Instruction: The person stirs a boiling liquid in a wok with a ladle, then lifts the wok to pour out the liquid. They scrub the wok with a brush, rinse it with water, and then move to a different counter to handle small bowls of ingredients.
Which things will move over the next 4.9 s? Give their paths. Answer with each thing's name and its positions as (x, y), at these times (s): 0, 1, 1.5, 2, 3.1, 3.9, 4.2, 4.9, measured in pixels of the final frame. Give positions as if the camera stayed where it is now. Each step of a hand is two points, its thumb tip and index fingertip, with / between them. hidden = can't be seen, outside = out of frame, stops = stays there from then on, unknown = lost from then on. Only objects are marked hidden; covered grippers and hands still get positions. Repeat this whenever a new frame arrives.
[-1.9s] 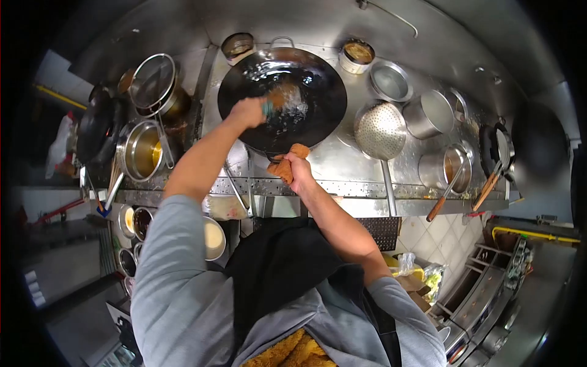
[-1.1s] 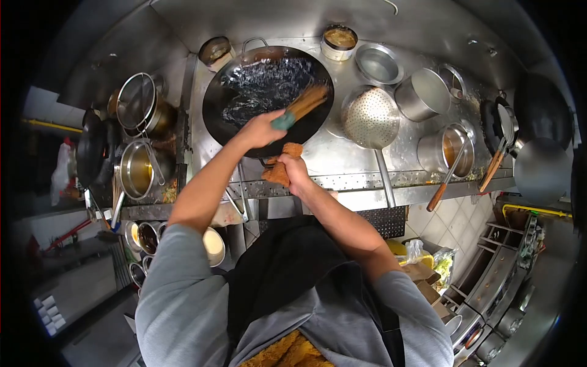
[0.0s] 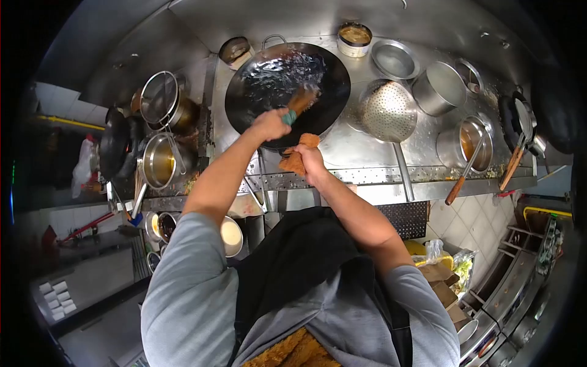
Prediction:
large black wok with two loop handles: (287, 95) (285, 96) (286, 96) (286, 96) (286, 101) (289, 117) (295, 114) (273, 117)
bamboo wok brush with green handle: (296, 107) (224, 112) (263, 140) (258, 114) (285, 126) (240, 96) (248, 98) (213, 173)
orange cloth: (298, 155) (295, 157) (295, 157) (295, 156) (300, 157) (307, 205) (309, 211) (290, 185)
left hand: (285, 127)/(285, 107) (215, 128)/(224, 113) (241, 155)/(252, 131) (241, 125)/(247, 106) (269, 140)/(273, 118) (190, 135)/(207, 99) (191, 152)/(207, 110) (225, 195)/(208, 187)
right hand: (295, 145)/(292, 145) (293, 146)/(290, 145) (293, 146)/(290, 146) (293, 145)/(291, 145) (297, 147)/(293, 145) (310, 186)/(297, 189) (313, 195)/(296, 199) (284, 172)/(280, 174)

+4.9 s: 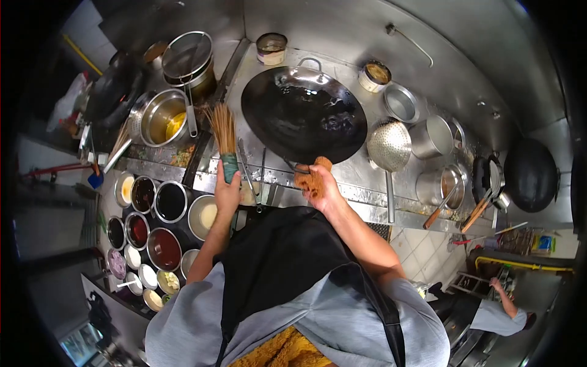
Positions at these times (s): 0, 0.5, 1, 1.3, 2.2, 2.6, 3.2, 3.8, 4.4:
large black wok with two loop handles: (304, 115) (309, 102) stops
bamboo wok brush with green handle: (227, 147) (231, 156) (324, 77) (299, 111) (262, 57) (233, 116) (229, 169) stops
orange cloth: (313, 177) (312, 157) (313, 159) (313, 159) (313, 159) (325, 173) (333, 193) (328, 199) (332, 205)
left hand: (239, 171)/(221, 158) (240, 176)/(224, 166) (321, 94)/(313, 81) (291, 108)/(295, 96) (260, 76)/(255, 63) (242, 133)/(228, 127) (252, 211)/(240, 202) (302, 322)/(303, 322) (268, 324)/(264, 319)
right hand: (312, 163)/(304, 165) (311, 144)/(306, 147) (316, 145)/(309, 147) (316, 145)/(308, 148) (317, 143)/(310, 147) (329, 158)/(324, 161) (323, 203)/(321, 198) (323, 204)/(322, 196) (330, 209)/(337, 199)

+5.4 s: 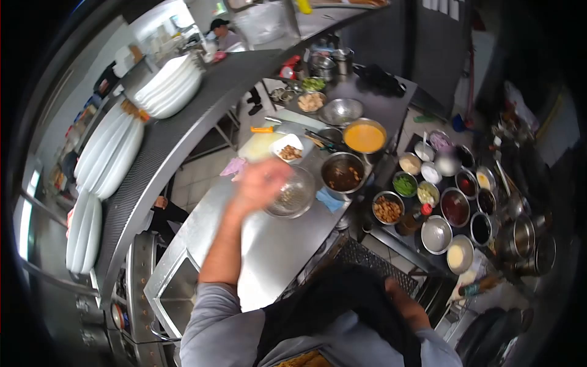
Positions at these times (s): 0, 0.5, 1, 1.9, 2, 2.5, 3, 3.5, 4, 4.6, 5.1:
left hand: (281, 174)/(286, 169) (276, 72)/(277, 71) (404, 257)/(409, 253) (370, 273)/(367, 273) (367, 272)/(365, 272) (375, 303)/(375, 302) (386, 311)/(384, 311) (358, 292)/(356, 293) (358, 305)/(364, 305) (378, 319)/(379, 319) (378, 298)/(377, 298)
right hand: (378, 282)/(381, 281) (396, 306)/(398, 307) (402, 311)/(400, 314) (344, 346)/(343, 349) (351, 351)/(350, 353) outside (329, 355)/(329, 354) outside outside unknown

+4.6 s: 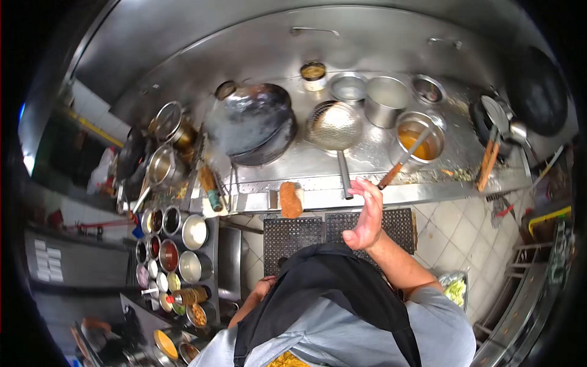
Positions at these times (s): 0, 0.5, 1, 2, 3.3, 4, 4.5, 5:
right hand: (345, 232)/(367, 188) (361, 215)/(387, 179) (334, 204)/(331, 191) (379, 276)/(376, 276) (361, 250)/(361, 254) (366, 255)/(365, 259) (359, 250)/(361, 255) (364, 260)/(364, 259)

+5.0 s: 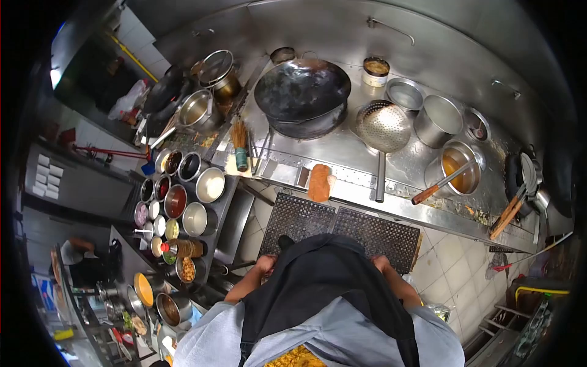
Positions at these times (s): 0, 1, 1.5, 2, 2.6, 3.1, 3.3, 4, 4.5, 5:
long steel ladle with wooden handle: (449, 179) (441, 145) (411, 113) (405, 103) (406, 87) (408, 109) (408, 108) (396, 92) (356, 119) (396, 103)
left hand: (275, 259)/(280, 258) (246, 232)/(251, 232) (252, 242)/(255, 240) (261, 244)/(263, 242) (261, 224)/(265, 222) (260, 237)/(263, 236) (258, 223)/(261, 224) (264, 221)/(265, 222) (263, 229)/(267, 232) (263, 229)/(268, 228)
right hand: (367, 265)/(367, 264) (398, 171)/(400, 166) (402, 126)/(402, 128) (402, 95)/(403, 96) (400, 88)/(399, 90) (401, 108)/(399, 111) (406, 100)/(406, 101) (403, 87)/(389, 86) (367, 117)/(358, 119) (391, 113)/(389, 111)

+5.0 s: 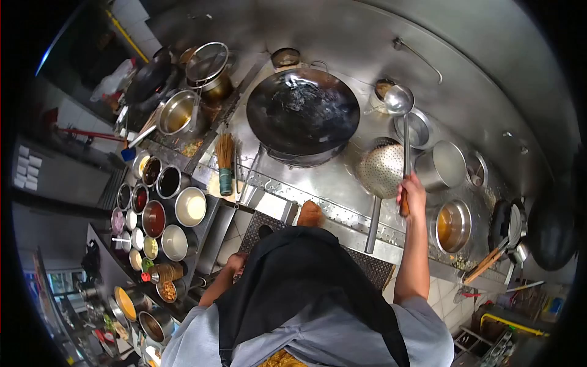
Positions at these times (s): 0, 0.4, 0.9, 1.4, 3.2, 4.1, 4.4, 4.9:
left hand: (245, 256)/(250, 254) (242, 254)/(247, 253) (239, 257)/(239, 262) (241, 248)/(244, 249) (235, 309)/(240, 311) (286, 315)/(288, 315) (283, 317)/(296, 315) (308, 314)/(309, 312)
right hand: (404, 179)/(402, 174) (410, 165)/(411, 165) (424, 152)/(423, 154) (422, 163)/(410, 154) (395, 208)/(386, 213) (215, 264)/(213, 262) (219, 266)/(218, 264) (233, 300)/(236, 299)

